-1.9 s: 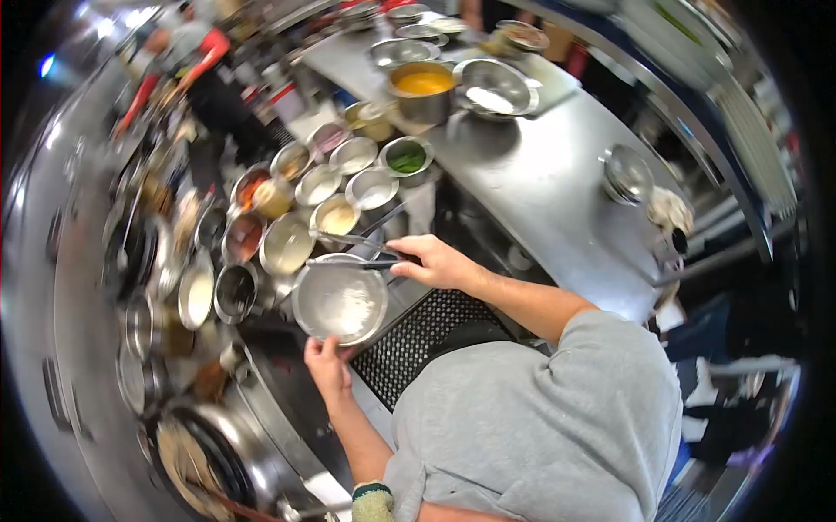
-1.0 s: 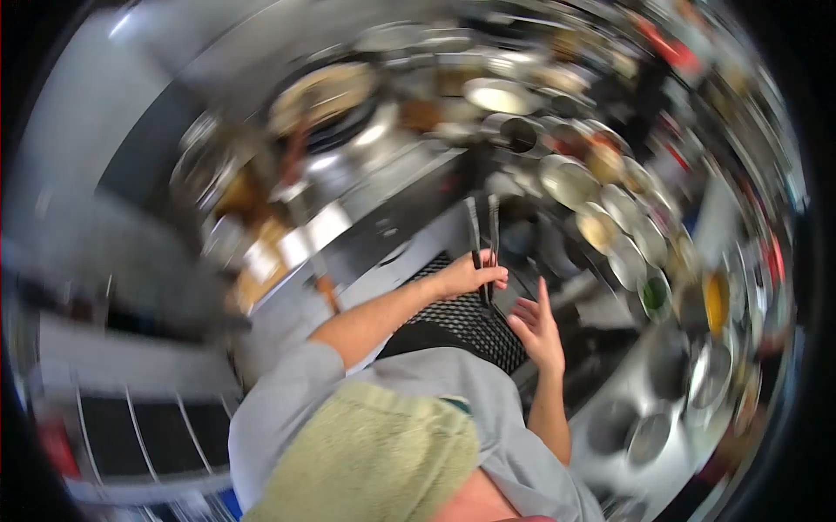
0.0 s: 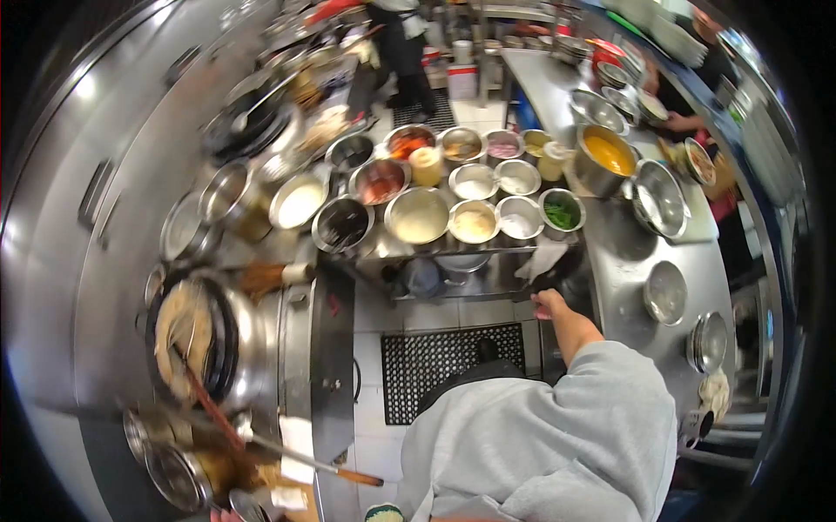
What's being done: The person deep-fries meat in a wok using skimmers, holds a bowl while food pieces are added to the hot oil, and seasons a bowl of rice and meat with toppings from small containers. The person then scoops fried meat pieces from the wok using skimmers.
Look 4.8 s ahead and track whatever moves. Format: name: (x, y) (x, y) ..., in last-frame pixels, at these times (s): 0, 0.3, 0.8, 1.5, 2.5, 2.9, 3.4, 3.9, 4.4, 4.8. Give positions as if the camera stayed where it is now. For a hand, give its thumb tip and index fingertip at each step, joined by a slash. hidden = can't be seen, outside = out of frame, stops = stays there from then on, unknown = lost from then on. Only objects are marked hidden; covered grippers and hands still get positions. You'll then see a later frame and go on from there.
wooden-handled wire skimmer: (199, 388) (199, 388) (199, 388) (199, 388) (187, 378) stops
flat fine-mesh metal skimmer: (176, 476) (176, 476) (176, 476) (176, 476) (160, 301) (167, 308) (143, 338) (142, 301) (140, 315) (158, 348)
left hand: outside/(215, 518) (486, 294)/(479, 284) (531, 261)/(533, 256) (275, 520)/(272, 510) (240, 437)/(216, 427) (237, 441)/(213, 425) (240, 438)/(214, 423) (234, 443)/(210, 427) (243, 443)/(216, 429) (242, 438)/(215, 424)
right hand: (530, 295)/(532, 297) (522, 266)/(524, 263) (532, 247)/(526, 252) (347, 371)/(345, 364) (222, 280)/(212, 275) (204, 259)/(193, 259) (162, 300)/(154, 305) (158, 254)/(153, 260) (166, 281)/(158, 286) (162, 301)/(153, 310)

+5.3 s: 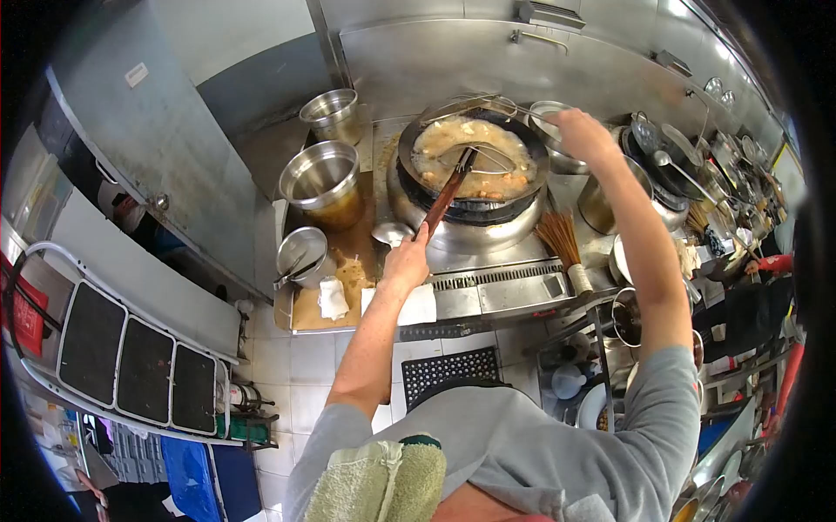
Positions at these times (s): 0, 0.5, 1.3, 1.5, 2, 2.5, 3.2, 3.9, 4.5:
wooden-handled wire skimmer: (456, 179) (456, 181) (462, 185) (463, 173) (445, 158) (439, 155) (456, 185) stops
flat fine-mesh metal skimmer: (464, 110) (464, 119) (547, 127) (557, 129) (550, 182) (534, 162) (525, 138) (530, 109) (490, 92)
left hand: (414, 260)/(421, 223) (417, 261)/(424, 224) (426, 259)/(434, 223) (424, 242)/(431, 209) (406, 204)/(415, 178) (390, 201)/(402, 175) (424, 260)/(428, 224) (430, 270)/(430, 231) (475, 329)/(480, 313)
right hand: (567, 135)/(551, 123) (561, 137)/(548, 130) (632, 194)/(624, 176) (655, 208)/(646, 185) (654, 228)/(642, 210) (641, 250)/(631, 227) (604, 215)/(601, 197) (603, 203)/(599, 184) (547, 177)/(544, 163)

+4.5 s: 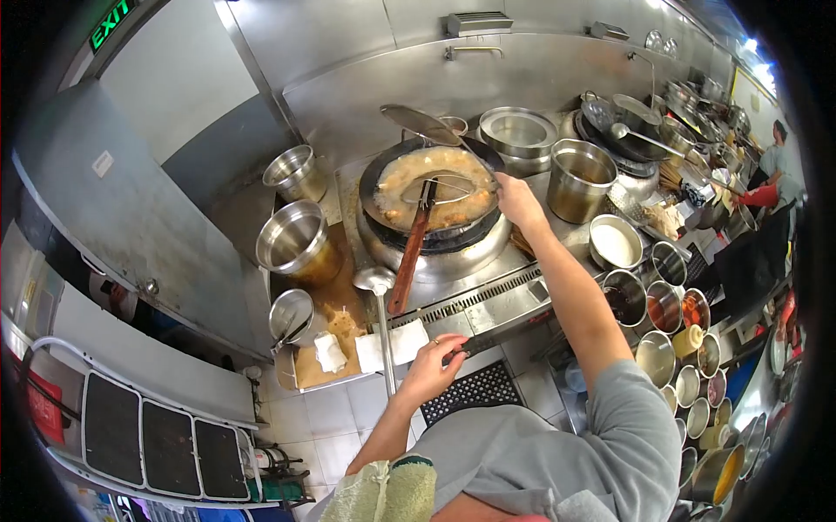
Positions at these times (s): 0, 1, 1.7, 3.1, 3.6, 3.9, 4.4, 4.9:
flat fine-mesh metal skimmer: (423, 125) (457, 162) (496, 223) stops
left hand: (463, 356)/(465, 339) (461, 373)/(465, 360) (539, 425)/(552, 414) outside outside outside (660, 515)/(661, 514) outside
right hand: (502, 190)/(497, 176) (503, 198)/(497, 184) (578, 494)/(575, 498) unknown

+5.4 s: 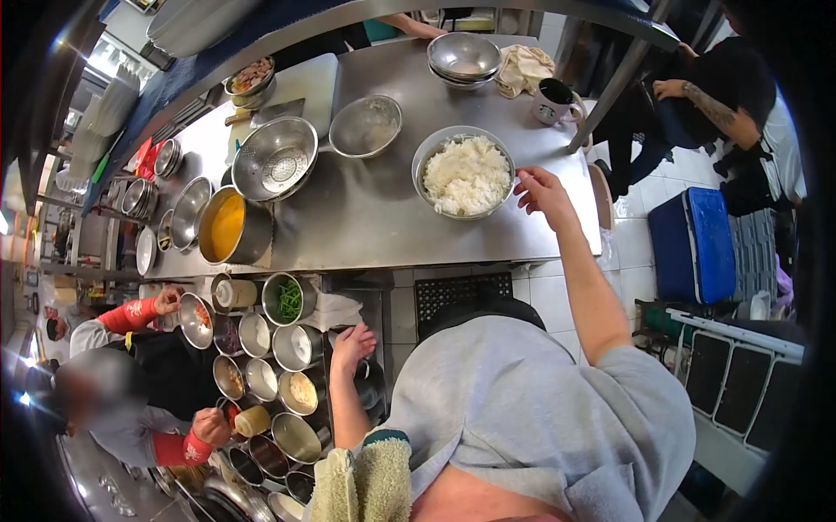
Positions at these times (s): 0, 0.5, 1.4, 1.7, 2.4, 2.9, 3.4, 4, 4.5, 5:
steel bowl of rice: (466, 176) (478, 165) (464, 165) (463, 166) (464, 167) (469, 190) (391, 381) (423, 445) (436, 461) (417, 491)
small metal spoon: hidden hidden hidden hidden hidden hidden hidden (298, 381) (301, 389) (275, 395)
left hand: (365, 323)/(369, 327) (346, 314)/(340, 318) (352, 319)/(349, 325) (358, 320)/(352, 322) (421, 170)/(423, 175) (434, 225)/(434, 222) (391, 417)/(391, 413) (450, 470)/(442, 467) (471, 481)/(457, 478) (449, 508)/(436, 505)
right hand: (522, 173)/(515, 175) (516, 147)/(514, 153) (502, 153)/(500, 159) (503, 152)/(503, 159) (504, 151)/(506, 156) (503, 142)/(515, 146) (404, 281)/(391, 268) (331, 310)/(332, 307) (288, 411)/(279, 406) (278, 410)/(269, 408)

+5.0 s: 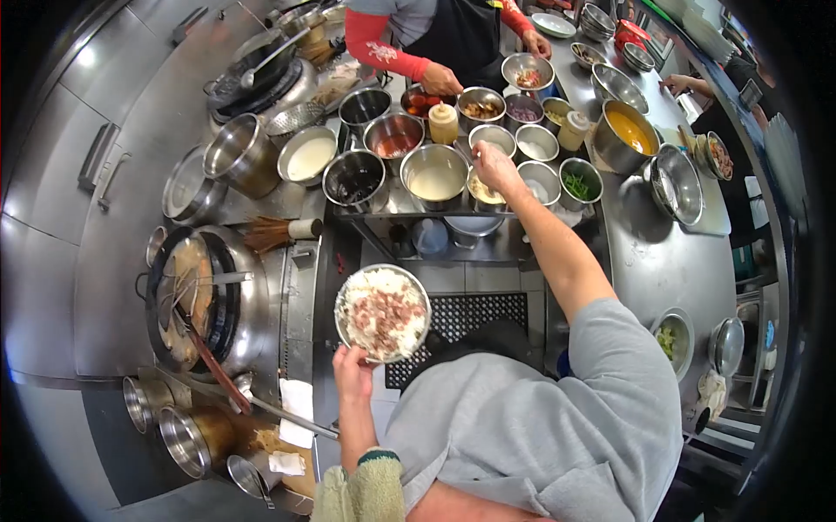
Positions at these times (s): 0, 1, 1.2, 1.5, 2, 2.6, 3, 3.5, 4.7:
steel bowl of rice: (383, 313) (434, 271) (439, 269) (438, 271) (454, 259) (448, 260) (437, 257) (467, 234) (469, 214)
small metal spoon: (465, 154) (500, 197) (500, 197) (507, 196) (524, 192) (514, 193) (514, 193) (520, 183) (538, 197)
left hand: (362, 351)/(361, 335) (411, 308)/(410, 291) (414, 306)/(414, 290) (413, 307)/(414, 291) (427, 289)/(428, 282) (421, 289)/(424, 279) (408, 282)/(412, 273) (443, 262)/(444, 252) (441, 237)/(444, 225)
right hand: (476, 160)/(476, 151) (518, 197)/(516, 192) (518, 193)/(516, 190) (527, 189)/(521, 193) (538, 186)/(531, 189) (531, 184)/(525, 186) (530, 185)/(523, 187) (558, 163)/(548, 166) (572, 183)/(564, 185)

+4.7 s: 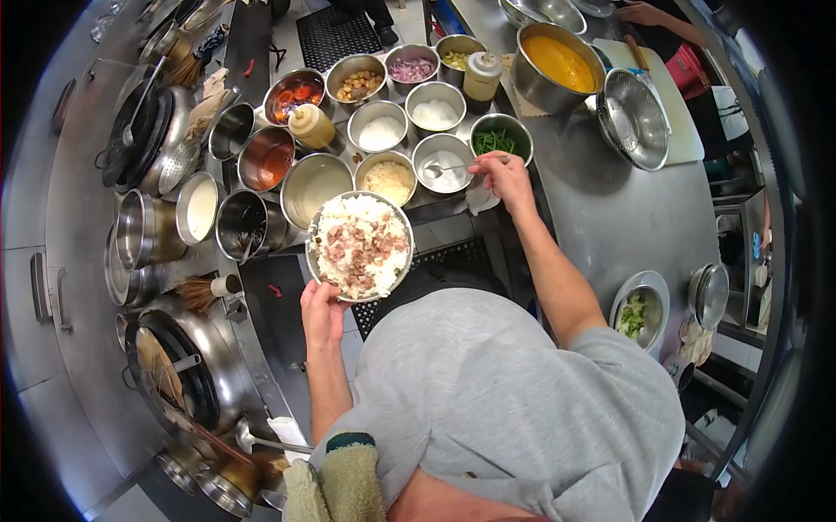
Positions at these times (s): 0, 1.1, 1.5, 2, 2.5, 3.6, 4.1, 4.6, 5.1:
steel bowl of rice: (359, 245) (362, 236) (368, 218) (344, 238) (334, 235) (346, 231) (349, 229) (357, 223) (363, 224)
small metal spoon: (453, 168) (449, 161) (443, 144) (383, 122) (390, 122) (419, 105) (445, 105) (434, 109) (440, 114)
left hand: (334, 287)/(334, 269) (339, 278)/(339, 261) (342, 259)/(343, 244) (326, 282)/(326, 270) (315, 278)/(315, 266) (325, 275)/(327, 262) (326, 272)/(327, 257) (333, 270)/(333, 248) (337, 267)/(339, 252)
right hand: (485, 160)/(476, 163) (470, 148)/(465, 152) (497, 121)/(484, 124) (397, 113)/(396, 114) (411, 106)/(409, 111) (422, 100)/(415, 105) (463, 100)/(463, 102) (450, 107)/(448, 107) (468, 102)/(460, 108)

